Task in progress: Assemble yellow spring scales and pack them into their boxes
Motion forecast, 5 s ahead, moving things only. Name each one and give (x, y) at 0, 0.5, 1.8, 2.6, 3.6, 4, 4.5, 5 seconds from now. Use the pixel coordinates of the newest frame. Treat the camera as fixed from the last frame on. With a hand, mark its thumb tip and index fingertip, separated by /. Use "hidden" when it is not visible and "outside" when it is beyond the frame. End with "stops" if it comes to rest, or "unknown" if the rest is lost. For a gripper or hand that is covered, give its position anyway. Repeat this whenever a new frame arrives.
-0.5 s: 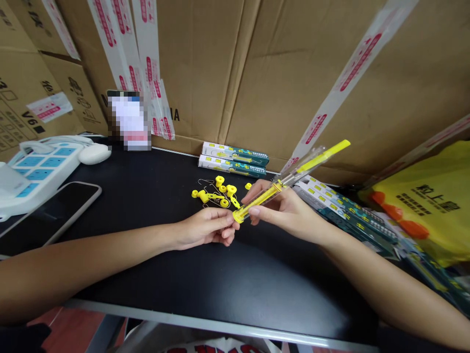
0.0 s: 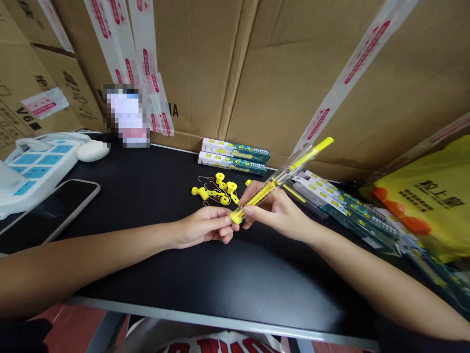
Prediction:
clear tube spring scale with yellow rod: (280, 180) (271, 180) (238, 181) (238, 182) (231, 181) (232, 182) (227, 183) (226, 182)
left hand: (238, 218)/(235, 230) (239, 206)/(226, 225) (203, 182)/(195, 197) (203, 182)/(195, 198) (197, 177)/(186, 194) (196, 179)/(191, 196) (194, 171)/(188, 194) (193, 169)/(192, 187)
right hand: (240, 213)/(243, 210) (237, 205)/(237, 204) (274, 187)/(282, 183) (284, 184)/(292, 177) (272, 184)/(275, 178) (267, 185)/(275, 178) (259, 191)/(270, 185) (256, 192)/(264, 184)

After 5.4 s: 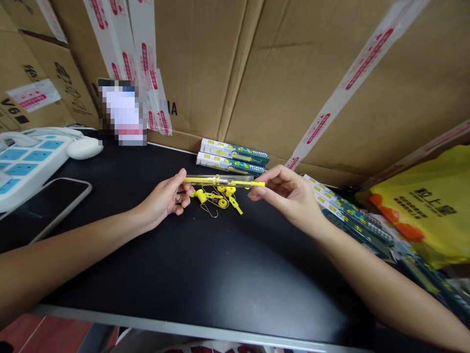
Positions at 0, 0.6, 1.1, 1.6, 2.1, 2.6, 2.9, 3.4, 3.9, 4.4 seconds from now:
clear tube spring scale with yellow rod: (221, 181) (216, 173) (211, 172) (215, 174) (216, 177) (216, 180) (216, 180) (217, 183) (213, 179) (214, 180)
yellow cylindrical end cap: (230, 191) (230, 191) (231, 190) (261, 175) (257, 177) (253, 181) (254, 181) (256, 189) (250, 182) (250, 183)
left hand: (187, 169)/(187, 190) (182, 162)/(182, 184) (179, 162)/(178, 182) (180, 164)/(179, 183) (184, 167)/(184, 187) (186, 169)/(185, 188) (186, 168)/(186, 188) (191, 168)/(187, 188) (185, 165)/(184, 184) (185, 166)/(185, 185)
right hand: (255, 192)/(261, 187) (253, 191)/(252, 178) (230, 194)/(227, 189) (257, 182)/(266, 171) (254, 187)/(262, 174) (250, 192)/(259, 178) (252, 187)/(259, 182) (259, 175)/(260, 201) (254, 182)/(256, 184) (253, 183)/(255, 193)

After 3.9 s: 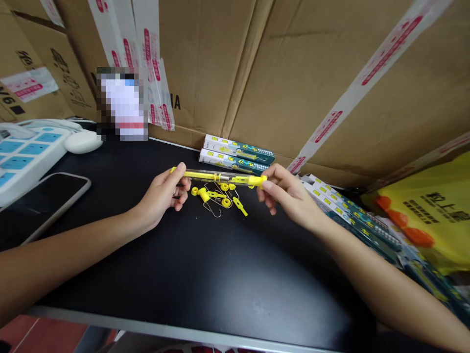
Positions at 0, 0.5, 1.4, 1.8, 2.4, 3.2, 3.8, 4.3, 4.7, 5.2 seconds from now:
left hand: (188, 162)/(187, 182) (188, 163)/(187, 183) (185, 162)/(185, 181) (186, 164)/(185, 183) (189, 163)/(186, 183) (189, 165)/(186, 184) (195, 169)/(187, 183) (190, 166)/(193, 185) (187, 165)/(191, 184) (191, 165)/(190, 182)
right hand: (262, 182)/(263, 184) (260, 183)/(261, 193) (261, 187)/(265, 176) (264, 189)/(260, 181) (258, 192)/(259, 180) (252, 200)/(252, 184) (257, 195)/(258, 183) (259, 201)/(264, 176) (252, 188)/(249, 182) (249, 206)/(250, 181)

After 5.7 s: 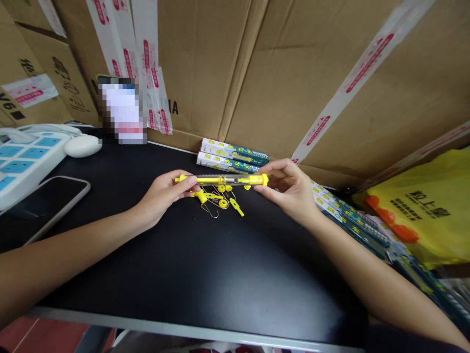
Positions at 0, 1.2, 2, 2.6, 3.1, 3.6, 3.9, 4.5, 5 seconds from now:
clear tube spring scale with yellow rod: (222, 179) (235, 183) (239, 182) (246, 180) (251, 175) (252, 177) (249, 180) (242, 181) (243, 180)
yellow cylindrical end cap: (258, 179) (271, 174) (279, 170) (286, 168) (289, 163) (289, 165) (283, 169) (280, 174) (279, 173)
left hand: (198, 177)/(197, 182) (197, 197)/(209, 183) (198, 182)/(196, 187) (201, 188)/(195, 189) (202, 194)/(203, 183) (207, 194)/(199, 195) (206, 198)/(200, 198) (199, 188)/(199, 195) (203, 197)/(207, 193)
right hand: (254, 190)/(262, 174) (270, 176)/(277, 172) (276, 172)/(285, 169) (283, 173)/(293, 166) (285, 166)/(293, 162) (287, 166)/(293, 164) (277, 172)/(285, 167) (264, 184)/(275, 173) (264, 183)/(275, 172)

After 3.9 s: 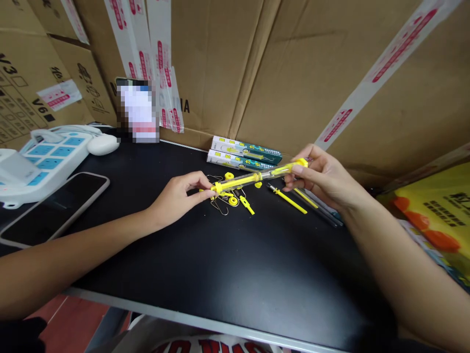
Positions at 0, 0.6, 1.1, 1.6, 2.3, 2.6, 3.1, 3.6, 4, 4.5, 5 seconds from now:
clear tube spring scale with yellow rod: (260, 176) (253, 177) (254, 176) (258, 176) (260, 175) (252, 175) (248, 173) (248, 173) (242, 174) (240, 176) (243, 186)
yellow cylindrical end cap: (297, 166) (293, 170) (293, 169) (299, 164) (298, 158) (291, 165) (283, 164) (282, 167) (280, 169) (279, 178) (285, 187)
left hand: (216, 194)/(210, 194) (210, 184)/(209, 191) (213, 193)/(217, 189) (211, 190)/(215, 189) (221, 196)/(220, 198) (212, 186)/(220, 182) (211, 180)/(216, 182) (210, 181)/(217, 180) (203, 177)/(211, 174) (202, 174)/(206, 167) (210, 182)/(216, 175)
right hand: (290, 168)/(300, 164) (276, 180)/(288, 169) (276, 179)/(288, 169) (284, 168)/(295, 164) (288, 161)/(295, 162) (281, 167)/(288, 168) (289, 160)/(286, 165) (289, 160)/(291, 171) (285, 161)/(285, 174) (267, 187)/(270, 174) (256, 197)/(266, 184)

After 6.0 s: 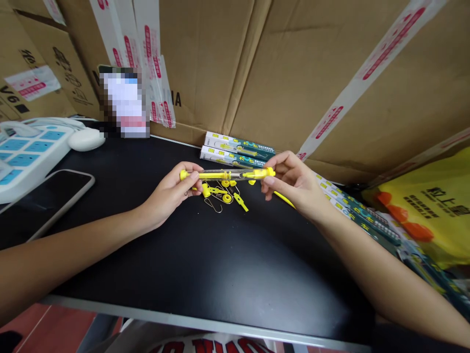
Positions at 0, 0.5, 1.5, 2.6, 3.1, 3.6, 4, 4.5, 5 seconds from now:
left hand: (201, 173)/(202, 174) (197, 169)/(199, 172) (199, 170)/(200, 173) (199, 168)/(200, 172) (198, 169)/(199, 171) (198, 169)/(199, 168) (197, 169)/(197, 160) (197, 168)/(197, 169) (198, 169)/(198, 170)
right hand: (264, 179)/(269, 169) (266, 177)/(269, 168) (270, 170)/(269, 180) (263, 185)/(266, 169) (267, 176)/(268, 177) (265, 182)/(268, 173) (263, 187)/(268, 174) (261, 187)/(269, 173) (266, 181)/(271, 167)

